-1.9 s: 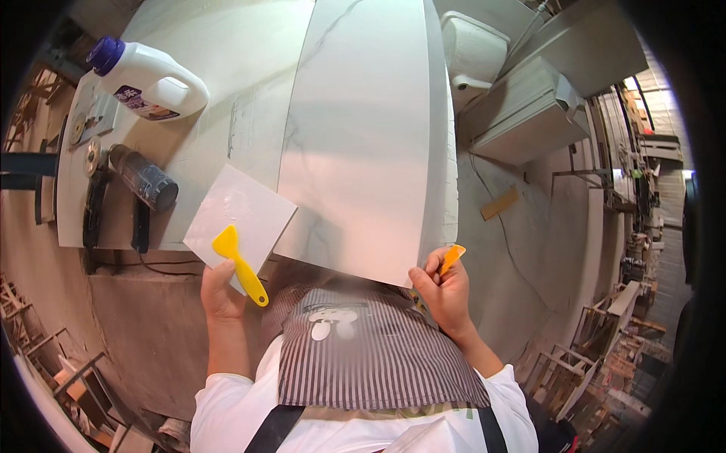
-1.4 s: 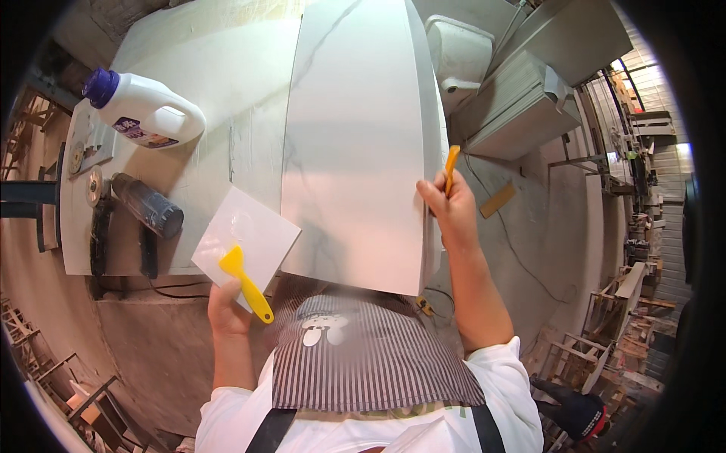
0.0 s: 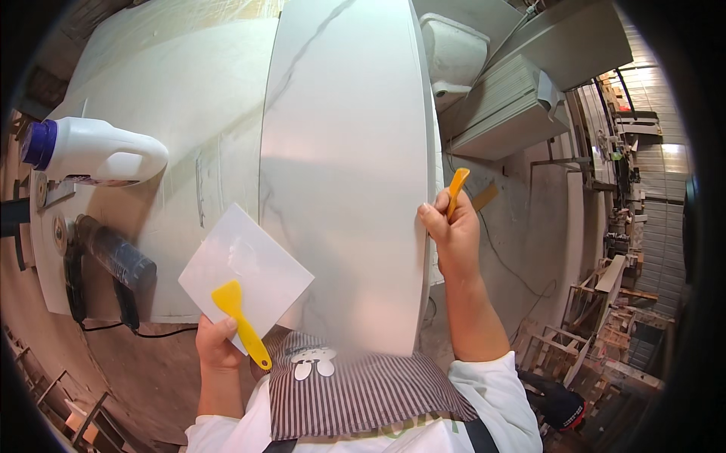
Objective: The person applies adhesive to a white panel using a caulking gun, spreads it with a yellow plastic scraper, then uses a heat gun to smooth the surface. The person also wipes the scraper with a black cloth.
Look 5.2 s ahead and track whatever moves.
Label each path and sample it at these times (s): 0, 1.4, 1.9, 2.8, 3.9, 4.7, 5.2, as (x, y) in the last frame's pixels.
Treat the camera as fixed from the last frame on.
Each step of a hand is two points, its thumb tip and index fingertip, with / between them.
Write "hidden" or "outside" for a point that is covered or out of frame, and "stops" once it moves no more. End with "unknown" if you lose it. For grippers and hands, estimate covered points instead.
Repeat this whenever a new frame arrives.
small white square mixing board: (246, 277) (200, 295) stops
yellow plastic scraper: (240, 323) (218, 317) stops
slim orange scraper: (455, 193) (214, 268) (208, 261) stops
left hand: (231, 322)/(231, 284) (221, 301)/(224, 291) (287, 344)/(284, 331) (315, 324)/(322, 317) (329, 316)/(331, 309) (332, 323)/(329, 317) (333, 323)/(336, 313)
right hand: (422, 207)/(443, 214) (237, 258)/(228, 253) (281, 395)/(269, 381) (310, 319)/(302, 314) (362, 318)/(354, 305) (363, 317)/(360, 306) (364, 328)/(363, 323)

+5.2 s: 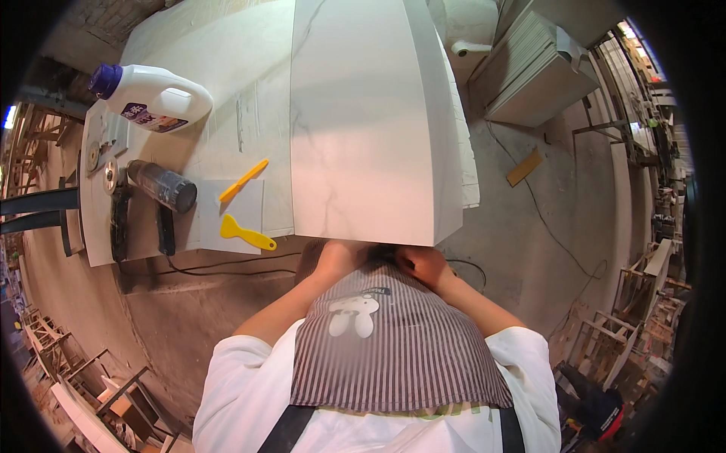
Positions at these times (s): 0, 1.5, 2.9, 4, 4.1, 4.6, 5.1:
brown sandpaper strip: hidden (443, 135) (440, 161) (433, 158) (439, 203) (442, 196) (494, 260)
left hand: (366, 253)/(369, 243) (409, 221)/(402, 164) (411, 224)/(402, 168) unknown
right hand: (399, 263)/(399, 258) (435, 96)/(447, 107) (433, 118)/(447, 130) (430, 114)/(444, 125) (437, 158)/(452, 169) (427, 159)/(448, 169) (493, 228)/(499, 236)

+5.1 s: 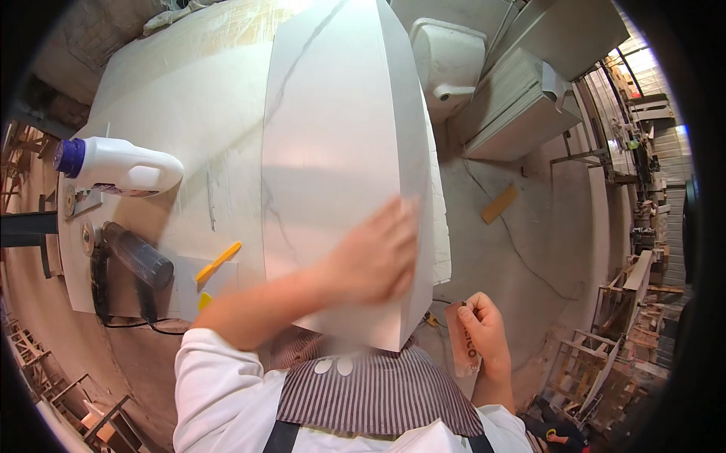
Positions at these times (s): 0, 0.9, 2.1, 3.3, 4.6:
brown sandpaper strip: (461, 339) (446, 325) (395, 168) (392, 183) hidden
left hand: (404, 268)/(410, 244) (383, 384)/(388, 371) (389, 326)/(366, 313) (370, 314)/(355, 304) (287, 357)/(260, 341)
right hand: (461, 309)/(467, 315) (445, 311)/(445, 303) (383, 138)/(392, 148) (379, 155)/(395, 165) (414, 318)/(409, 314)

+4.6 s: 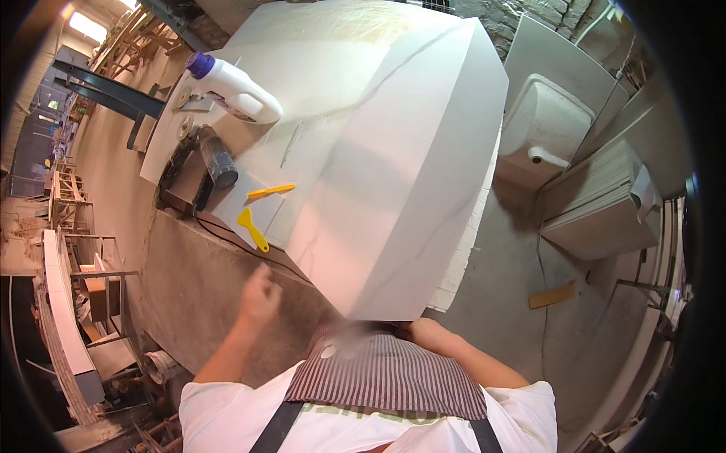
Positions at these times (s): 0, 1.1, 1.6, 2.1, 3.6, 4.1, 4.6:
dark gray heat gun: (216, 161) (174, 192) outside (506, 373) (565, 79) (552, 90) (552, 63)
left hand: (279, 294)/(268, 270) (188, 224)/(178, 212) (270, 438)/(239, 394) (479, 388)/(480, 362) (436, 201)/(419, 181) stops
right hand: (401, 335)/(400, 331) (419, 358)/(422, 355) (455, 361)/(454, 354) (486, 357)/(486, 354) (601, 117)/(571, 103) (584, 120)/(559, 111) (570, 99)/(556, 88)

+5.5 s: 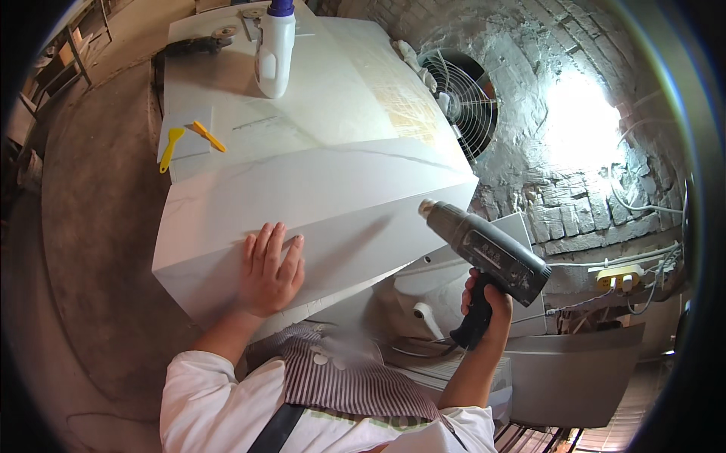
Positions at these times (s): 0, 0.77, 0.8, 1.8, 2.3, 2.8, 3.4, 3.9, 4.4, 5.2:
dark gray heat gun: (489, 255) (455, 276) (459, 275) (472, 269) (465, 273) (491, 267) (501, 264) (521, 174) (514, 192) (533, 229)
left hand: (295, 259)/(298, 237) (294, 259)/(295, 237) (294, 259)/(296, 237) (296, 259)/(287, 263) (297, 260)/(286, 265) (295, 259)/(286, 268) (298, 264)/(289, 265) (297, 268)/(288, 268) (299, 270)/(290, 274) (300, 272)/(292, 276)
right hand: (490, 283)/(479, 268) (454, 310)/(451, 287) (455, 308)/(453, 286) (439, 304)/(448, 285) (459, 310)/(453, 290) (463, 302)/(464, 284) (486, 294)/(480, 277) (542, 187)/(520, 204) (544, 209)/(515, 222) (540, 260)/(512, 255)

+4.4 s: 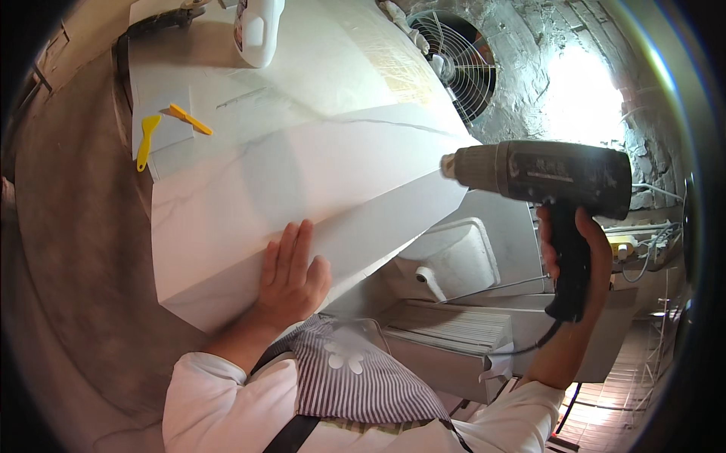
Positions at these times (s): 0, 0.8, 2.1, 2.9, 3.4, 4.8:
dark gray heat gun: (548, 179) (560, 213) (487, 277) (485, 277) (523, 248) (510, 249)
left hand: (319, 262)/(310, 267) (321, 264)/(313, 270) (300, 274)/(292, 274) (301, 271)/(290, 269) (301, 268)/(294, 269) (312, 260)/(306, 260)
right hand: (578, 202)/(546, 207) (569, 246)/(538, 235) (506, 292)/(499, 268) (471, 300)/(471, 283) (497, 281)/(489, 262) (513, 292)/(497, 258)

